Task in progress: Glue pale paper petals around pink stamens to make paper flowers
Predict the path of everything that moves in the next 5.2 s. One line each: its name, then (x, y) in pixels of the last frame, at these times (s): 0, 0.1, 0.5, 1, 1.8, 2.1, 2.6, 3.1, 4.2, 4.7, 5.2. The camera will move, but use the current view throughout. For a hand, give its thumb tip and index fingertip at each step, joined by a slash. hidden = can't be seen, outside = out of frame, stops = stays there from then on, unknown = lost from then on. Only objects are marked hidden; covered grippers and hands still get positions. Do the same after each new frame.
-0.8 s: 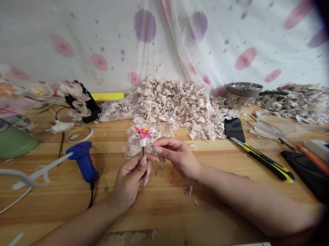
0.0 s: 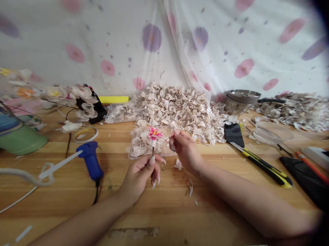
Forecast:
paper flower with pink stamens on a brown stem: (154, 143) (154, 140) (150, 164) outside (83, 240) (145, 180) (148, 174) (151, 175) (151, 176) (148, 177) outside
blue hot glue gun: (91, 158) (91, 158) (91, 158) (91, 158) (133, 150) (192, 191) (178, 198) (181, 196) (180, 197) (180, 195) (131, 156)
left hand: (156, 158)/(162, 162) (157, 157)/(161, 162) (156, 201)/(162, 198) unknown
right hand: (174, 131)/(173, 138) (180, 122)/(180, 129) (159, 152)/(168, 155) (43, 221)/(85, 210) (115, 161)/(118, 170) (176, 206)/(173, 197) (166, 218)/(162, 206) (167, 214)/(163, 203) (166, 216)/(164, 217) (166, 213)/(167, 215) (114, 170)/(122, 179)

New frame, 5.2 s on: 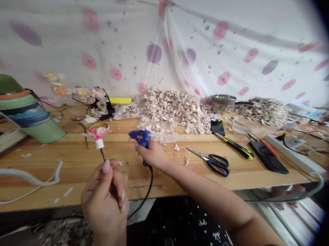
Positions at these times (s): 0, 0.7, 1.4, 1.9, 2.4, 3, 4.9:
paper flower with pink stamens on a brown stem: (99, 143) (125, 126) (152, 126) (154, 126) (155, 127) (155, 127) (170, 142)
blue hot glue gun: (142, 140) (116, 141) (113, 142) stops
left hand: (109, 164)/(119, 164) (129, 142)/(139, 149) (155, 133)/(155, 141) (157, 131)/(155, 141) (158, 132)/(156, 142) (157, 132)/(157, 143) (166, 147)/(168, 154)
right hand: (134, 145)/(138, 153) (122, 150)/(126, 143) (168, 130)/(164, 132) (174, 129)/(171, 130) (170, 131)/(169, 132) (165, 135)/(162, 135) (167, 132)/(162, 130)

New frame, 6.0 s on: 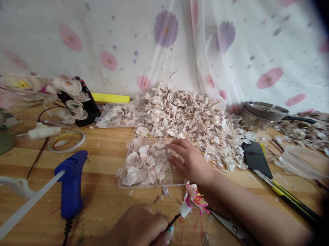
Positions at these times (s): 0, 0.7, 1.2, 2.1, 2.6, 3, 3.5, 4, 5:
paper flower with pink stamens on a brown stem: (185, 210) (174, 195) (136, 158) (134, 160) (138, 162) (140, 162) stops
left hand: (168, 227)/(166, 237) (164, 221)/(162, 239) (150, 182)/(149, 200) (148, 184)/(150, 205) (150, 186)/(151, 207) (152, 187)/(151, 207) (151, 188)/(151, 206) stops
right hand: (172, 156)/(165, 147) (177, 146)/(169, 148) (169, 157)/(161, 154) (165, 187)/(173, 155) (183, 152)/(179, 154) (182, 158)/(177, 156) (181, 159)/(176, 157) (182, 159)/(175, 156) (177, 147)/(178, 147)

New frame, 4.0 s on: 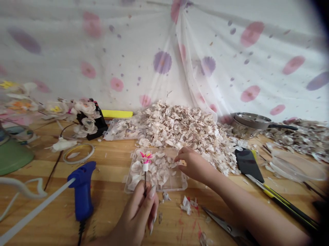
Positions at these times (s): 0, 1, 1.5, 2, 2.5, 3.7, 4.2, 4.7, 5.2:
paper flower with pink stamens on a brown stem: (145, 167) (146, 167) (147, 168) (147, 168) (147, 168) hidden hidden hidden (139, 166)
pale paper petal: hidden hidden hidden hidden hidden hidden (175, 171) (169, 174) (163, 186)
right hand: (180, 166)/(174, 163) (175, 155)/(176, 155) (177, 169)/(171, 165) (177, 169)/(172, 168) (179, 162)/(173, 163) (180, 171)/(174, 168) (181, 170)/(175, 171) (166, 175)/(168, 173) (161, 188)/(161, 183)

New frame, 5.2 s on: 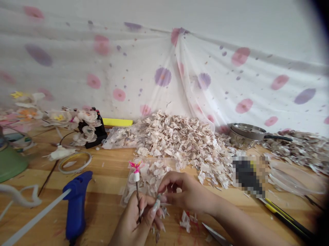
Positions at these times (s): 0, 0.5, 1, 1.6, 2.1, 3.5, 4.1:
paper flower with pink stamens on a brown stem: (137, 177) (138, 176) (148, 178) (156, 185) (158, 191) (161, 193) (159, 190)
pale paper petal: (161, 198) (158, 208) (156, 222) (165, 192) (167, 183) (166, 183) hidden
left hand: (155, 204)/(144, 213) (152, 208)/(142, 216) (159, 218)/(149, 220) (157, 205)/(154, 226) (159, 205)/(153, 231) (162, 207)/(155, 230) (159, 205)/(153, 227)
right hand: (159, 201)/(159, 195) (164, 229)/(156, 201) (163, 220)/(157, 221) (170, 190)/(169, 193) (173, 176)/(171, 183) (169, 182)/(175, 186) (176, 172)/(170, 172)

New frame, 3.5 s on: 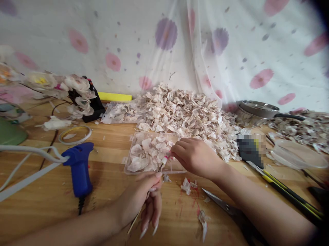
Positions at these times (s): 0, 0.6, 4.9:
paper flower with pink stamens on a brown stem: (163, 163) (162, 160) (153, 223)
left hand: (165, 175)/(159, 192) (162, 173)/(156, 190) (162, 224)/(159, 244)
right hand: (172, 153)/(178, 158) (180, 144)/(174, 144) unknown

